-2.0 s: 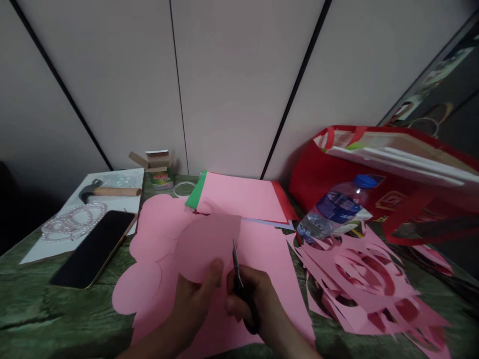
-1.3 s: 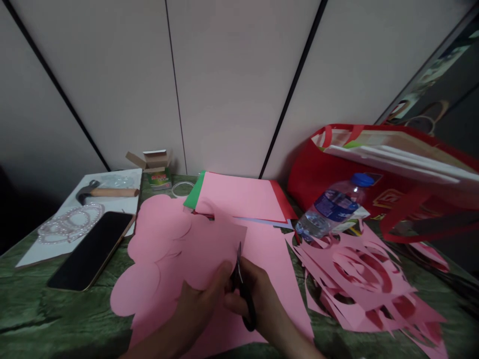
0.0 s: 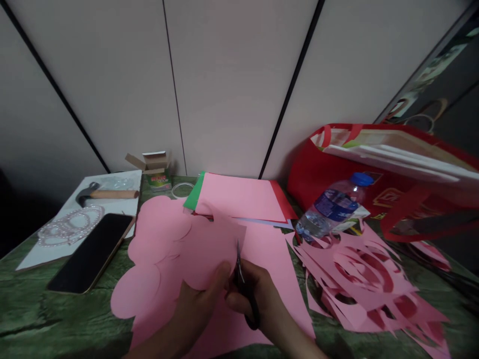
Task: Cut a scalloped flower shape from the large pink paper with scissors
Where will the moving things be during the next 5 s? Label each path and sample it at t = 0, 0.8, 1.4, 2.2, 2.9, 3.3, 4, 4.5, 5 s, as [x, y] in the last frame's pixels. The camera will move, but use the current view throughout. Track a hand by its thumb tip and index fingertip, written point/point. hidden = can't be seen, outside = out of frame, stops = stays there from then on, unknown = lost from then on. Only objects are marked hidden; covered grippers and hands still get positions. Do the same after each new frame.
black-handled scissors: [242, 281] [241, 280] [240, 281] [242, 283] [242, 283] [242, 283] [242, 282] [241, 282] [236, 289]
left hand: [226, 262]/[227, 284] [221, 260]/[216, 284] [218, 258]/[215, 282] [229, 264]/[230, 286] [229, 264]/[231, 282] [227, 264]/[227, 284] [223, 262]/[223, 276] [221, 260]/[217, 280] [218, 251]/[216, 262]
right hand: [222, 306]/[232, 291] [220, 305]/[232, 291] [217, 302]/[229, 293] [220, 309]/[232, 289] [222, 307]/[228, 289] [221, 306]/[232, 290] [221, 301]/[232, 291] [219, 299]/[232, 292] [211, 309]/[227, 300]

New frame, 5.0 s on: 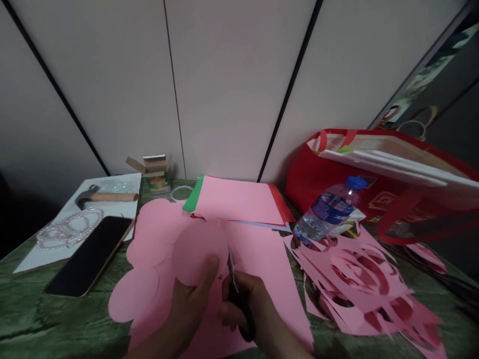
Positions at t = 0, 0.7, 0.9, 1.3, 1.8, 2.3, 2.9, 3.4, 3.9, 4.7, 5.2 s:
black-handled scissors: [234, 291] [239, 285] [239, 285] [239, 285] [241, 283] [242, 283] [237, 288] [240, 284] [246, 279] [263, 263] [264, 261]
pink paper circle: [200, 253] [210, 259] [210, 259] [209, 257] [208, 254] [207, 252] [204, 252] [208, 255] [206, 252] [225, 254] [219, 245]
left hand: [217, 253]/[215, 264] [227, 266]/[229, 285] [227, 266]/[229, 286] [224, 265]/[221, 264] [222, 262]/[221, 260] [221, 262]/[222, 265] [220, 256]/[218, 264] [222, 261]/[218, 262] [220, 256]/[217, 271] [217, 249]/[209, 266] [214, 247]/[206, 266]
right hand: [210, 310]/[226, 302] [218, 308]/[226, 279] [218, 309]/[225, 282] [216, 311]/[226, 286] [219, 305]/[229, 288] [220, 302]/[228, 288] [214, 308]/[227, 284] [215, 307]/[235, 283] [224, 283]/[235, 268] [243, 263]/[250, 258] [240, 261]/[248, 254]

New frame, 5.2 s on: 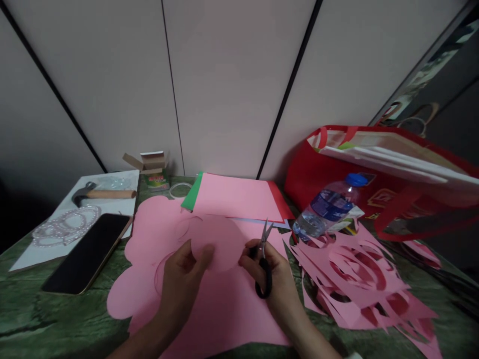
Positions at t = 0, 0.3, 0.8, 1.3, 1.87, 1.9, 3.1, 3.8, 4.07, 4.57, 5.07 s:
black-handled scissors: [263, 258] [246, 276] [257, 267] [252, 274] [253, 271] [253, 271] [252, 272] [253, 272] [260, 263] [257, 272] [265, 261]
pink paper circle: [218, 243] [215, 245] [219, 247] [221, 250] [219, 249] [219, 249] [218, 255] [218, 256] [221, 256] [222, 267] [223, 258]
left hand: [213, 245]/[204, 264] [212, 246]/[209, 263] [224, 252]/[223, 272] [223, 254]/[219, 268] [220, 252]/[204, 278] [220, 253]/[204, 278] [218, 257]/[202, 274] [218, 255]/[203, 273] [222, 258]/[212, 273] [215, 245]/[210, 279] [206, 239]/[210, 290]
right hand: [238, 259]/[246, 251] [227, 277]/[233, 271] [235, 270]/[243, 265] [232, 280]/[236, 276] [233, 278]/[241, 277] [234, 279]/[241, 277] [234, 287]/[241, 279] [235, 280]/[241, 277] [238, 270]/[244, 261] [230, 286]/[239, 279] [243, 260]/[248, 254]

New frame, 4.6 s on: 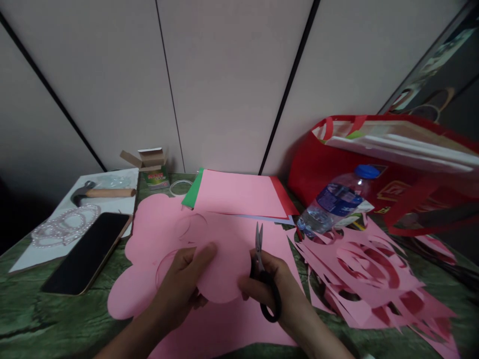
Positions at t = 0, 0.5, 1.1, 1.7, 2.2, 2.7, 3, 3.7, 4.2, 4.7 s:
black-handled scissors: [261, 271] [270, 260] [229, 300] [229, 302] [237, 290] [250, 272] [253, 269] [285, 273] [248, 304] [249, 296]
pink paper circle: [223, 267] [224, 257] [164, 219] [156, 215] [155, 210] stops
large pink sheet with cutouts: hidden [213, 274] [213, 274] [213, 274] [217, 265] [216, 265] [216, 264] [226, 252] [197, 223] [201, 238]
left hand: [216, 243]/[211, 279] [206, 237]/[211, 291] [164, 223]/[172, 224] [156, 212]/[159, 209] [168, 214]/[172, 215] [196, 246]/[186, 226] [194, 250]/[195, 233] [221, 255]/[214, 260] [199, 231]/[191, 256] [216, 242]/[215, 247]
right hand: [232, 286]/[242, 279] [246, 259]/[251, 252] [246, 321]/[227, 297] [246, 314]/[227, 302] [233, 329]/[232, 283] [241, 284]/[242, 268] [244, 277]/[248, 268] [258, 267]/[266, 258] [223, 333]/[225, 289] [226, 329]/[225, 280]

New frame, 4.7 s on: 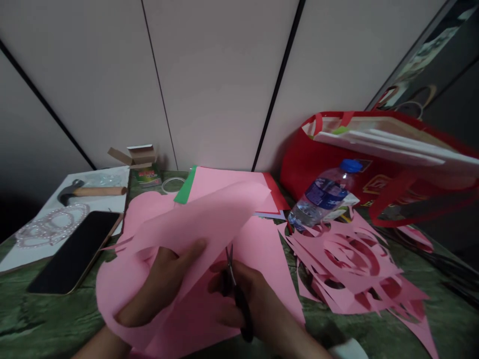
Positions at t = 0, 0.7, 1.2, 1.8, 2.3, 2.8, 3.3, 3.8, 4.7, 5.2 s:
black-handled scissors: [235, 288] [234, 290] [239, 286] [239, 285] [241, 286] stops
large pink sheet with cutouts: [191, 234] [194, 237] [194, 246] [194, 246] [198, 247] [199, 247] [200, 247] [200, 247] [204, 247] hidden
left hand: [204, 237]/[204, 243] [207, 249]/[203, 249] [212, 259]/[211, 264] [216, 263]/[218, 265] [217, 263]/[221, 272] unknown
right hand: [211, 320]/[213, 275] [208, 318]/[216, 297] [221, 308]/[214, 283] [216, 303]/[221, 284] [213, 304]/[221, 285] [215, 300]/[224, 276] [214, 305]/[226, 276] [214, 295]/[222, 271] [218, 296]/[224, 265] [212, 302]/[226, 279]

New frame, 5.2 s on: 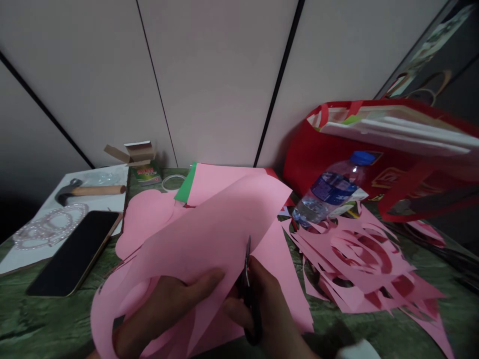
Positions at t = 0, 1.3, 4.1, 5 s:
right hand: [216, 307]/[230, 281] [218, 301]/[236, 282] [217, 290]/[224, 273] [225, 293]/[230, 286]

